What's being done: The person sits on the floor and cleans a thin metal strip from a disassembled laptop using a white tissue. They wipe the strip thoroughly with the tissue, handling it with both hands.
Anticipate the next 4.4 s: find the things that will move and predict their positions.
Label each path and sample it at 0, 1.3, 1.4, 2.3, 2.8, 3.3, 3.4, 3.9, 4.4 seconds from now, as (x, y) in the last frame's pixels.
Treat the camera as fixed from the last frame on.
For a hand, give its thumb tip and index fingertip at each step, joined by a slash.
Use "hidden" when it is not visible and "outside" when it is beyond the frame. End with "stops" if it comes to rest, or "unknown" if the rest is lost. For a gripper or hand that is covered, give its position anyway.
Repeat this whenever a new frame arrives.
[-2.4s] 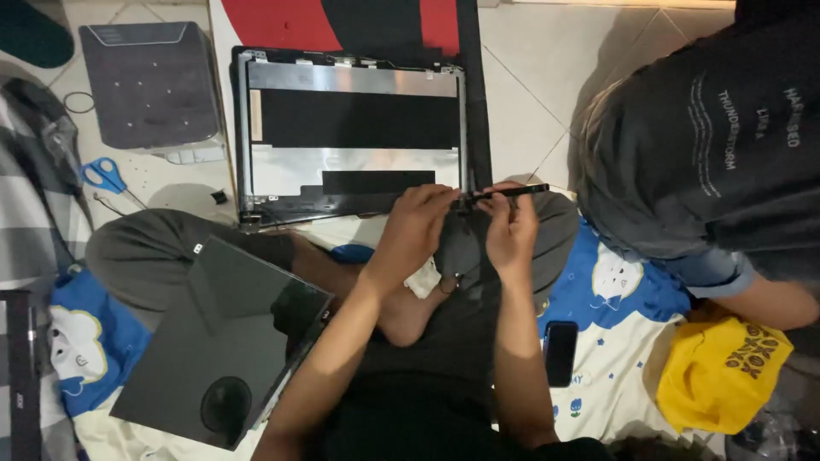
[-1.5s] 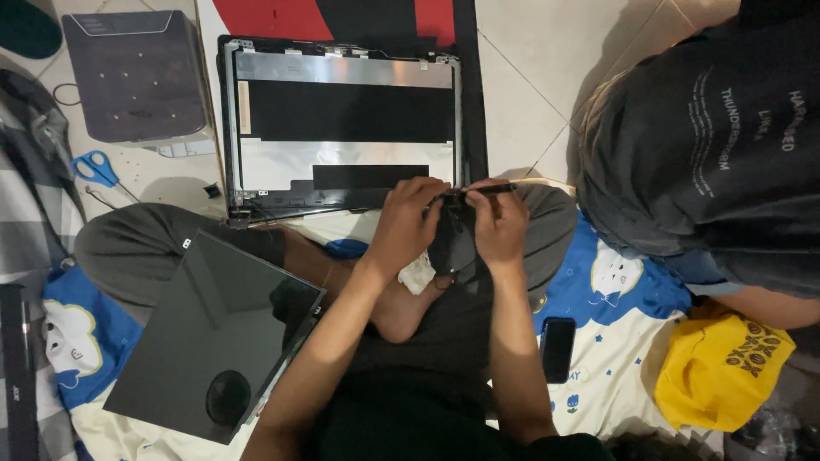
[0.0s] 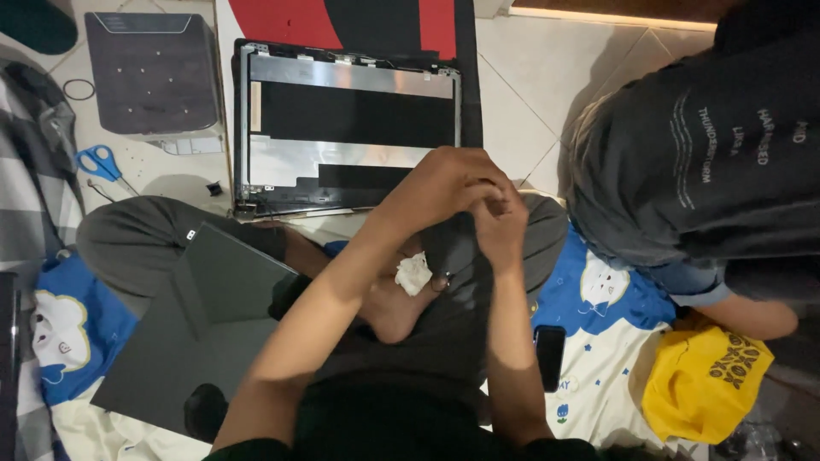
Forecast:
black precision screwdriver: (484, 186) hidden hidden (478, 178) (495, 187) (505, 203) (506, 204) (512, 208) (510, 223)
left hand: (502, 193)/(518, 194) (485, 189)/(504, 194) (492, 191)/(503, 188) (492, 185)/(501, 179) (487, 190)/(492, 175) (435, 190)/(444, 183) (437, 192)/(445, 184) (448, 206)/(461, 200) (431, 223)/(446, 219)
right hand: (480, 185)/(467, 183) (486, 196)/(481, 197) (473, 191)/(468, 191) (473, 186)/(459, 187) (477, 195)/(471, 194) (497, 205)/(499, 197) (499, 205)/(502, 198) (514, 211)/(516, 201) (507, 226)/(508, 214)

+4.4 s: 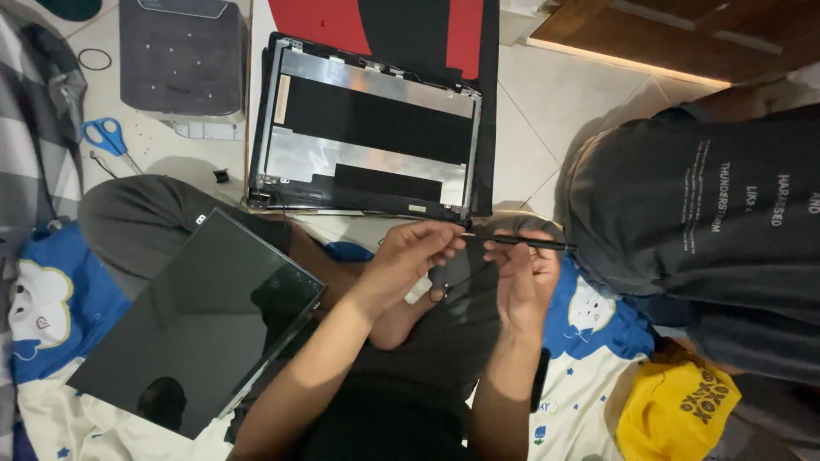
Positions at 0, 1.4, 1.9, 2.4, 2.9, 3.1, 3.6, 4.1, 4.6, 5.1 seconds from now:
black precision screwdriver: (523, 242) (515, 243) (513, 246) (508, 262) (491, 254) (478, 260) (474, 260) (468, 261) (467, 260) (476, 238)
left hand: (449, 234)/(463, 231) (315, 155)/(323, 149) (159, 102)/(171, 104) (153, 102)/(160, 96) (435, 224)/(445, 214) (450, 232)/(460, 210) (461, 220)/(470, 207) (462, 219)/(471, 202) (456, 226)/(471, 200) (476, 220)/(472, 219)
right hand: (520, 244)/(521, 233) (514, 248)/(520, 239) (506, 249)/(509, 240) (524, 251)/(526, 244) (475, 246)/(472, 241) (464, 249)/(455, 255) (458, 253)/(449, 264) (452, 254)/(446, 268) (451, 250)/(447, 259) (466, 227)/(454, 244)

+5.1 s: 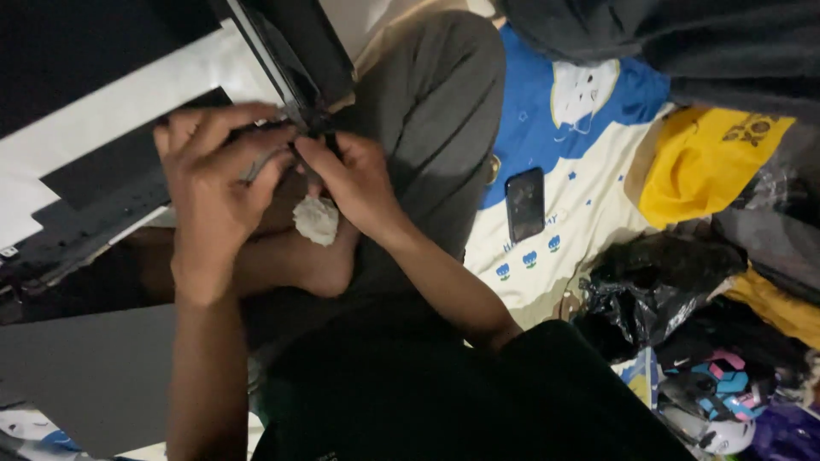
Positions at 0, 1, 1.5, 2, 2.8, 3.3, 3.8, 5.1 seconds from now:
thin metal hinge strip: (263, 51) (279, 80) (277, 87) (270, 62) (273, 73) (66, 153) outside outside
black precision screwdriver: (333, 146) (337, 144) (350, 167) (350, 160) (353, 154) (330, 233) (304, 276) (355, 280)
left hand: (292, 146)/(296, 133) (286, 146)/(283, 121) (284, 125)/(280, 110) (262, 140)/(265, 110) (267, 129)/(269, 130) (164, 232)/(212, 208) (23, 330)/(126, 328) outside
right hand: (303, 142)/(306, 174) (306, 142)/(299, 170) (302, 171)/(320, 158) (321, 155)/(344, 174) (314, 159)/(315, 171) (284, 244)/(282, 223) (264, 291)/(262, 278) (334, 302)/(336, 278)

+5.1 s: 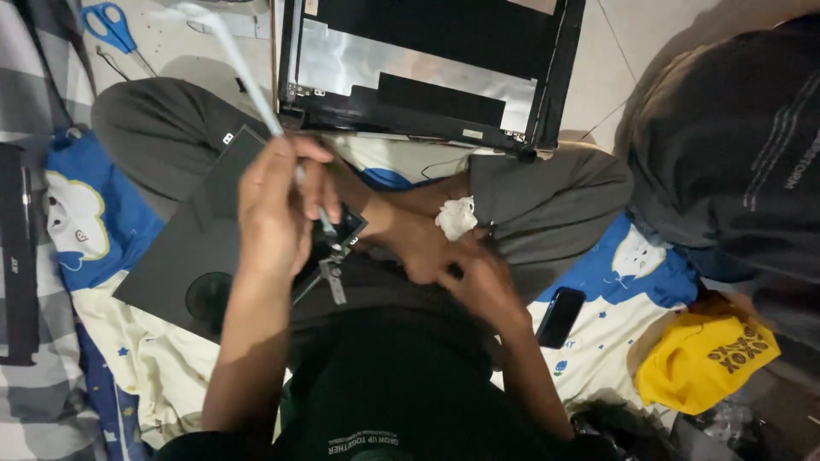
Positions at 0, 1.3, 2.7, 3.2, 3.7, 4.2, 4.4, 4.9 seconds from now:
thin metal hinge strip: (256, 102) (398, 139) (419, 186) (413, 177) (418, 162) (446, 154) (484, 170) (502, 180)
crumpled white tissue: (456, 218) (484, 215) (488, 220) (474, 227) (469, 224) (487, 218) (490, 225) (491, 216)
left hand: (280, 145)/(328, 155) (400, 183)/(435, 190) (493, 244)/(491, 209) (483, 214)/(481, 207) (472, 210)/(469, 195) (445, 191)/(465, 186) (471, 205)/(493, 216) (484, 217)/(486, 244)
right hand: (434, 277)/(440, 263) (504, 220)/(499, 197) (486, 228)/(502, 214) (481, 233)/(492, 226) (455, 238)/(483, 238) (490, 220)/(505, 204) (488, 217)/(500, 203) (477, 208)/(490, 195)

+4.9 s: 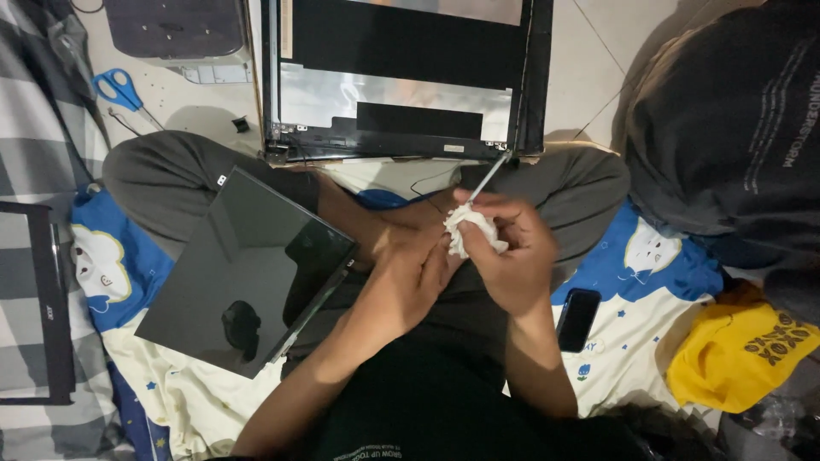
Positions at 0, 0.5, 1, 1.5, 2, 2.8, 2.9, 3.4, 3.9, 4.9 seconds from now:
thin metal hinge strip: (474, 196) (503, 203) (509, 200) (515, 195) (520, 195) (516, 187) (516, 188) (524, 195) (520, 206) (537, 171)
crumpled white tissue: (471, 230) (519, 211) (527, 205) (542, 203) (537, 212) (508, 221) (522, 214) (518, 225) (539, 218) (483, 239)
left hand: (456, 234)/(464, 259) (466, 242)/(466, 274) (472, 247)/(483, 271) (449, 241)/(470, 256) (450, 250)/(457, 273) (461, 250)/(449, 278) (458, 248)/(447, 277) (468, 250)/(465, 278) (461, 252)/(479, 262) (458, 258)/(465, 273)
right hand: (457, 224)/(468, 210) (515, 199)/(532, 201) (524, 192)/(541, 193) (545, 187)/(555, 177) (531, 196)/(540, 187) (505, 207)/(515, 208) (518, 208)/(530, 206) (515, 214)/(523, 216) (536, 199)/(544, 196) (469, 232)/(476, 227)

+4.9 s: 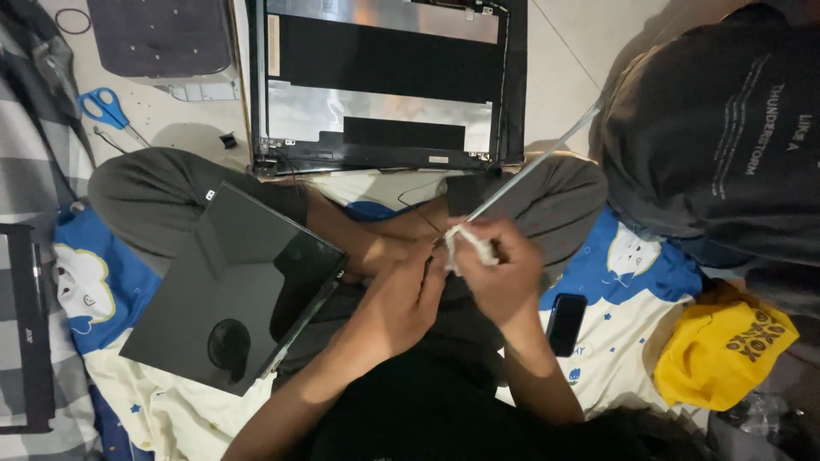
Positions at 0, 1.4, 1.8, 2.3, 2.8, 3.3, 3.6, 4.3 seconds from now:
thin metal hinge strip: (515, 181) (479, 201) (487, 199) (509, 219) (515, 232) (518, 228) (506, 222) (500, 227)
crumpled white tissue: (468, 247) (534, 258) (524, 267) (513, 277) (490, 265) (520, 253) (503, 250) (510, 244)
left hand: (443, 265)/(451, 281) (402, 275)/(429, 270) (401, 266)/(428, 261) (434, 257)/(450, 272) (447, 267)/(448, 283) (449, 273)/(448, 297) (460, 259)/(454, 279) (468, 266)/(462, 313)
right hand: (454, 241)/(461, 236) (542, 244)/(564, 221) (534, 325)/(565, 324) (516, 267)/(525, 243) (473, 253)/(491, 225) (511, 231)/(516, 225) (496, 228)/(498, 227) (506, 223)/(510, 205)

